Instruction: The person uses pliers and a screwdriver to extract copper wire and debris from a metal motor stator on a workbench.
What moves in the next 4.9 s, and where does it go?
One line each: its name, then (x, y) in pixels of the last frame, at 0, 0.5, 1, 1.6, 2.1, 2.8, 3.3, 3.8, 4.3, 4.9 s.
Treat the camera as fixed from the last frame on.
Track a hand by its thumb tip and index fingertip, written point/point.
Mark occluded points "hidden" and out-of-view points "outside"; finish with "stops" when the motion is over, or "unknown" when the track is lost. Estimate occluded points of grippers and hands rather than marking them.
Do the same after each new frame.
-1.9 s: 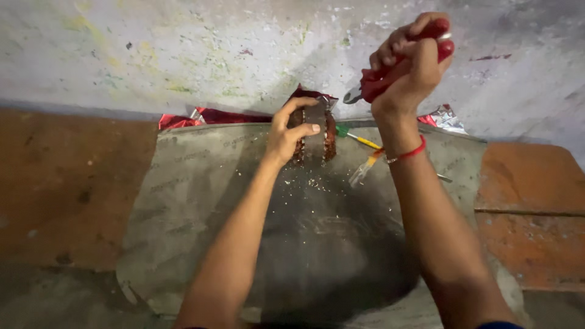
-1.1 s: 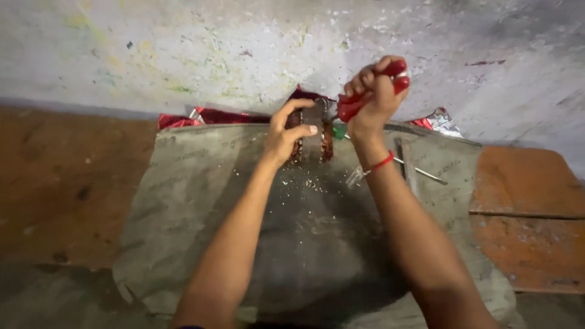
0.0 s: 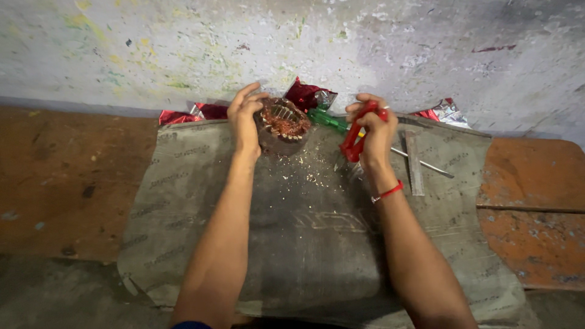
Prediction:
metal motor stator with copper windings: (282, 127) (287, 125) (291, 126) (289, 128) (291, 127) (290, 126) (292, 125) (303, 129) stops
red-handled cutting pliers: (362, 133) (347, 135) (329, 140) (327, 137) (350, 123) (353, 112) (342, 119) (355, 129) (356, 123) (354, 119)
left hand: (260, 106)/(261, 85) (261, 106)/(264, 88) (270, 106)/(274, 94) (279, 109)/(283, 96) (266, 107)/(272, 97) (264, 106)/(272, 98) (266, 106)/(273, 98) (290, 117)/(298, 102) (284, 114)/(293, 105) (284, 115)/(295, 106)
right hand: (365, 122)/(361, 98) (347, 127)/(342, 108) (297, 136)/(309, 116) (306, 139)/(308, 122) (350, 127)/(341, 106) (380, 115)/(405, 74) (350, 134)/(377, 71) (376, 119)/(375, 95) (380, 118)/(392, 75) (375, 123)/(405, 69)

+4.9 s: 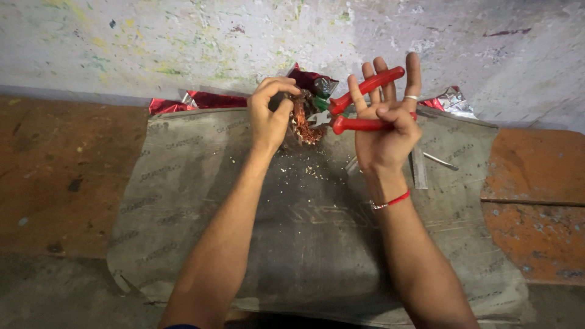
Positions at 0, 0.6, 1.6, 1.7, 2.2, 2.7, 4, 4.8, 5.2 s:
metal motor stator with copper windings: (302, 119) (311, 128) (300, 119) (301, 119) (302, 119) (303, 119) (310, 128) (300, 120) (302, 120)
red-handled cutting pliers: (360, 108) (372, 125) (357, 117) (358, 117) (353, 119) (363, 104) (359, 115) (357, 113) (355, 132)
left hand: (284, 104)/(296, 94) (314, 117)/(323, 109) (286, 98)/(293, 93) (286, 95)/(291, 91) (285, 97)/(290, 91) (288, 102)/(294, 93) (311, 113)/(318, 106) (282, 104)/(293, 97) (289, 104)/(300, 98)
right hand: (384, 113)/(416, 53) (402, 110)/(402, 95) (365, 128)/(418, 74) (360, 132)/(419, 80) (345, 140)/(415, 82) (390, 92)/(404, 67) (384, 96)/(372, 85) (377, 111)/(387, 78) (370, 132)/(392, 106)

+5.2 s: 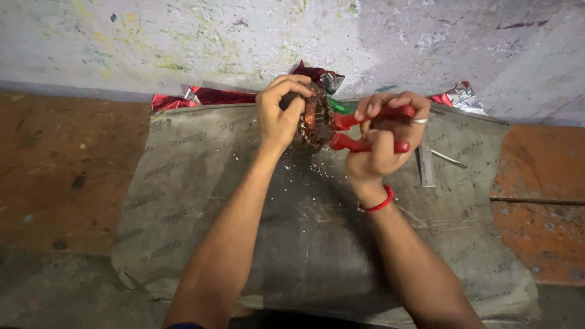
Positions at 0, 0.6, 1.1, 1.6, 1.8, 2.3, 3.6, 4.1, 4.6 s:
red-handled cutting pliers: (362, 130) (367, 112) (376, 97) (348, 116) (339, 124) (348, 114) (359, 85) (363, 91) (367, 89)
left hand: (296, 100)/(307, 94) (310, 105)/(318, 98) (278, 92)/(284, 86) (282, 93)/(288, 89) (281, 93)/(287, 89) (286, 92)/(290, 92) (281, 89)/(286, 88) (286, 90)/(291, 91) (286, 90)/(291, 91)
right hand: (378, 130)/(401, 104) (402, 95)/(393, 78) (397, 111)/(434, 44) (336, 143)/(409, 83) (322, 154)/(397, 95) (340, 136)/(400, 76) (382, 84)/(394, 34) (384, 85)/(401, 35) (392, 82)/(407, 36)

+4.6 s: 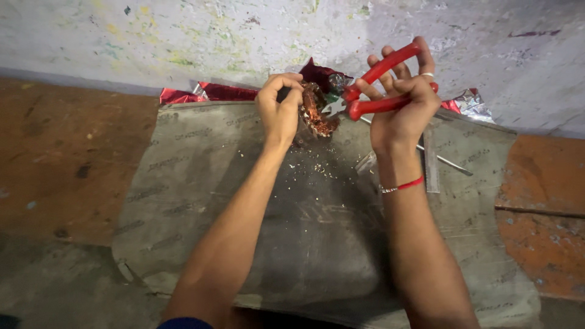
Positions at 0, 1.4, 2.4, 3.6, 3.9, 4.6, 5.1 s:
red-handled cutting pliers: (378, 90) (376, 103) (373, 100) (375, 101) (373, 96) (377, 107) (370, 101)
right hand: (403, 84)/(421, 38) (402, 90)/(409, 69) (400, 90)/(419, 46) (408, 88)/(417, 58) (395, 90)/(407, 46) (406, 96)/(414, 71) (393, 89)/(404, 45)

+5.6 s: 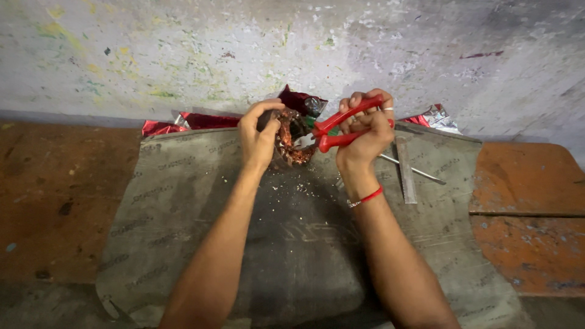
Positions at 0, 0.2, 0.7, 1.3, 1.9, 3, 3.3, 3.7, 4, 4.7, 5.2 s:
metal motor stator with copper windings: (292, 138) (293, 140) (291, 142) (288, 142) (284, 147) (288, 139) (291, 142) (302, 145) (302, 152) (289, 139) (278, 142)
red-handled cutting pliers: (343, 127) (344, 126) (337, 121) (340, 130) (338, 126) (346, 111) (348, 115) (359, 130) (348, 139) (357, 115) (358, 111)
left hand: (274, 123)/(282, 108) (275, 124)/(283, 111) (274, 126)/(284, 112) (271, 116)/(278, 103) (273, 121)/(271, 98) (270, 113)/(264, 98) (286, 120)/(281, 100) (312, 133)/(311, 108) (319, 130)/(310, 109) (267, 116)/(270, 99) (259, 112)/(262, 105)
right hand: (366, 115)/(372, 96) (370, 110)/(371, 96) (359, 108)/(355, 76) (365, 113)/(367, 101) (364, 106)/(354, 84) (376, 104)/(390, 58) (367, 108)/(387, 61) (380, 108)/(377, 85) (372, 109)/(364, 98) (393, 104)/(388, 74) (392, 103)/(395, 71)

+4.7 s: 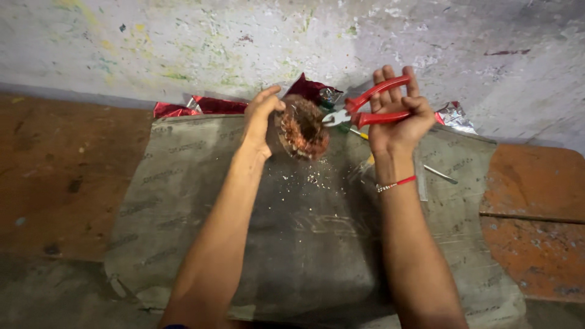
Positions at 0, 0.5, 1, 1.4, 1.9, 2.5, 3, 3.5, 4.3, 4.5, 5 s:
metal motor stator with copper windings: (301, 128) (289, 131) (289, 134) (289, 136) (292, 137) (300, 139) (301, 137) (295, 137) (300, 139) (293, 136) (297, 138)
red-handled cutting pliers: (371, 107) (373, 103) (365, 104) (364, 105) (361, 108) (372, 121) (372, 121) (377, 106) stops
left hand: (281, 104)/(283, 86) (271, 100)/(274, 93) (284, 109)/(281, 89) (286, 111)/(285, 86) (288, 101)/(293, 95) (291, 124)/(268, 128) (288, 123)/(281, 127) (283, 121)/(284, 123) (284, 124)/(275, 134) (280, 120)/(271, 117) (330, 158)/(304, 140)
right hand: (410, 96)/(406, 66) (409, 96)/(413, 64) (398, 96)/(399, 66) (395, 98)/(393, 65) (390, 102)/(389, 70) (410, 97)/(404, 96) (407, 97)/(406, 94) (413, 96)/(407, 70) (407, 97)/(404, 70) stops

